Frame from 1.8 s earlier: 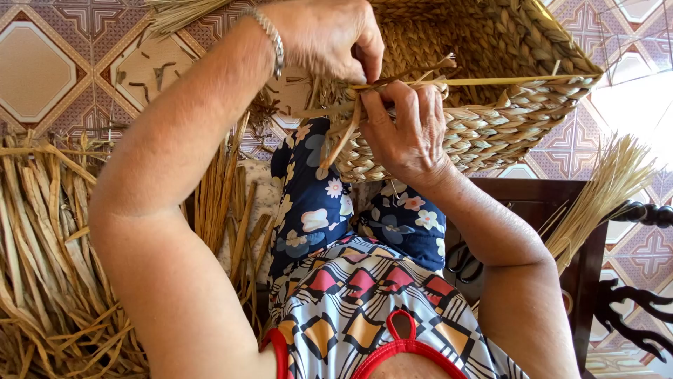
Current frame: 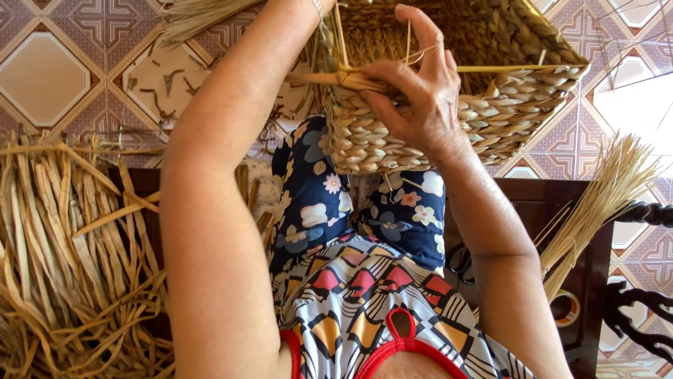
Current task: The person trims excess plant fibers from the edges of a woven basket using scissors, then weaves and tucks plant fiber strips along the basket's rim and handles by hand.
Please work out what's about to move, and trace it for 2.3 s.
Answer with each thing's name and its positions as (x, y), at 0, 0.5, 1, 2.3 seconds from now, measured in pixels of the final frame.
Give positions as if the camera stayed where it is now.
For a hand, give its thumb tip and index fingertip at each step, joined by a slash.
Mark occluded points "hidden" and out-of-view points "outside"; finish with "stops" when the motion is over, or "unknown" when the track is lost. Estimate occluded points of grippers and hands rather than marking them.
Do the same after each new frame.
woven basket: (447, 84) (430, 82) (433, 78) (433, 86)
short tan fiber strip: (313, 79) (310, 66) (310, 63) hidden
right hand: (368, 95)/(373, 66) (383, 72)/outside (379, 57)/(379, 50) (381, 55)/(389, 39)

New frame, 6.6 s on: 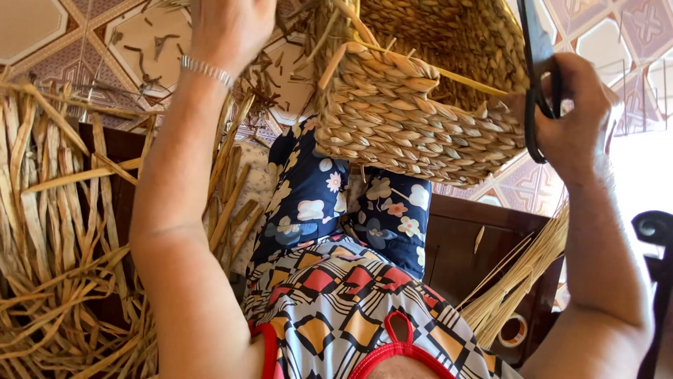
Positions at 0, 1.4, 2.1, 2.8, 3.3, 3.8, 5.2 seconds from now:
woven basket: hidden (365, 74) (365, 82) (361, 88) (359, 89) (363, 92) (353, 85)
black scissors: (539, 74) (445, 121) (445, 184) (425, 176) (413, 160) (434, 185) (426, 192)
short tan fiber strip: (332, 65) (332, 65) (421, 123) (435, 111) hidden hidden hidden
right hand: (506, 96)/(539, 71) (429, 132)/(439, 120) (444, 208)/(443, 173) (403, 202)/(436, 177) (391, 175)/(428, 155) (427, 201)/(436, 179) (418, 212)/(427, 188)

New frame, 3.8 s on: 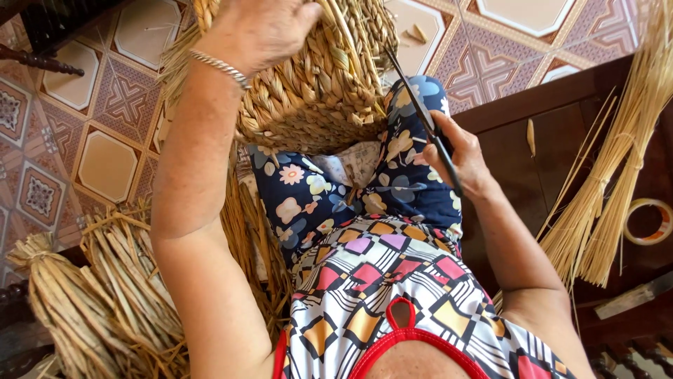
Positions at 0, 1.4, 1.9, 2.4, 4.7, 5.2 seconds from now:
woven basket: (305, 76) (297, 74) (295, 71) (294, 68) hidden hidden
black scissors: (426, 121) (415, 135) (413, 127) (425, 102) outside outside
left hand: (316, 5)/(310, 15) (379, 18)/(376, 9) unknown
right hand: (424, 143)/(428, 113) (416, 161)/(418, 129) (415, 146)/(410, 135) (429, 128)/(420, 97) outside outside

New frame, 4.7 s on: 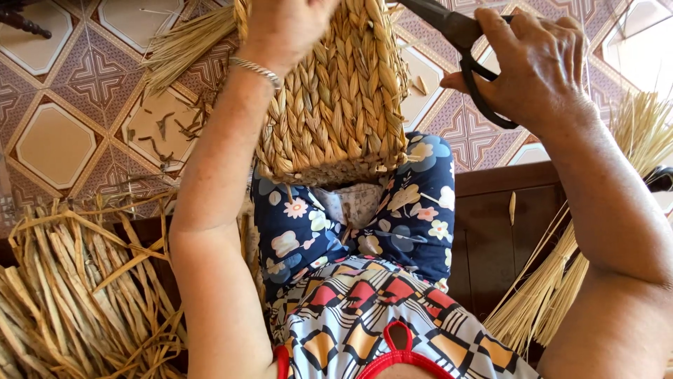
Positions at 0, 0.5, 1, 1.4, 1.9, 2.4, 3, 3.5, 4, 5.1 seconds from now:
woven basket: hidden hidden hidden (327, 98) (329, 100) (328, 95) (333, 92) (332, 85) (330, 85) (321, 83)
black scissors: (463, 37) (451, 33) (447, 24) (478, 86) (460, 104) (440, 100) (443, 153) (421, 132) (419, 137) (424, 121)
thin brownish fiber strip: hidden hidden hidden hidden hidden hidden (286, 44) (301, 68) (299, 67) (293, 71)
right hand: (452, 82)/(482, 29) (439, 80)/(468, 8) (443, 67)/(472, 16) (477, 130)/(491, 81) (458, 150)/(472, 80) (439, 131)/(463, 80) (457, 180)/(431, 159) (436, 147)/(406, 134) (418, 156)/(411, 140) (423, 140)/(415, 128)

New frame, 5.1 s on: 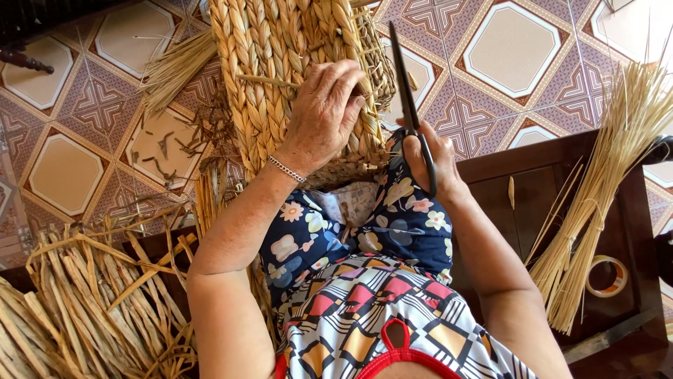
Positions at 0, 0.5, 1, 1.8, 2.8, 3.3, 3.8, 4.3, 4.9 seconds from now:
woven basket: (300, 89) (300, 87) (299, 79) (301, 77) (300, 72) (298, 71) (296, 69) (300, 71) (297, 65)
black scissors: (410, 114) (390, 81) (408, 91) (399, 88) (392, 72) (388, 54) (384, 52) (384, 52) (391, 37)
thin brownish fiber strip: (268, 81) (268, 81) (269, 77) hidden (301, 69) (301, 69) (301, 64) hidden hidden
left hand: (365, 98)/(363, 71) (365, 97)/(364, 77) (365, 96)/(364, 75) outside outside (238, 8)/outside (285, 67)/(275, 63) (205, 63)/(158, 42) (264, 95)/(227, 53)
right hand: (410, 133)/(402, 122) (400, 91)/(388, 97) (411, 105)/(398, 102) (384, 105)/(405, 67) (386, 90)/(392, 71) (385, 63)/(383, 56) (376, 57)/(379, 58) (375, 58)/(381, 42) (389, 47)/(385, 51)

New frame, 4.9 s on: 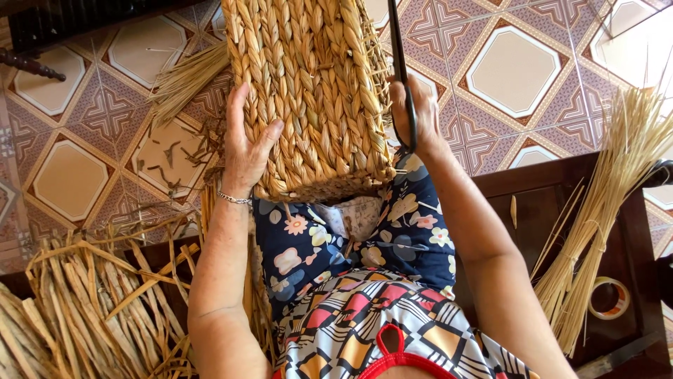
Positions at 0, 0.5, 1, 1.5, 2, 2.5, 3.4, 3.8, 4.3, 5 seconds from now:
woven basket: (310, 97) (311, 98) (311, 98) (305, 98) (301, 95) (301, 93) (304, 100) (304, 106) (306, 94) (284, 66)
black scissors: (401, 74) (386, 54) (390, 43) (379, 29) (372, 14) (363, 12) (368, 6) (377, 13) (372, 4) (367, 28)
left hand: (278, 125)/(244, 85) (280, 126)/(245, 86) (280, 127)/(245, 86) (273, 143)/(228, 104) (270, 149)/(228, 111) (268, 148)/(226, 113) (271, 150)/(231, 113) (269, 150)/(228, 114) (228, 25)/(219, 30) (249, 69)/(194, 40)
right hand: (399, 84)/(394, 85) (390, 44)/(382, 70) (393, 33)/(381, 61) outside/(363, 27) outside/(350, 0) outside/(344, 8) outside outside outside (355, 35)/outside

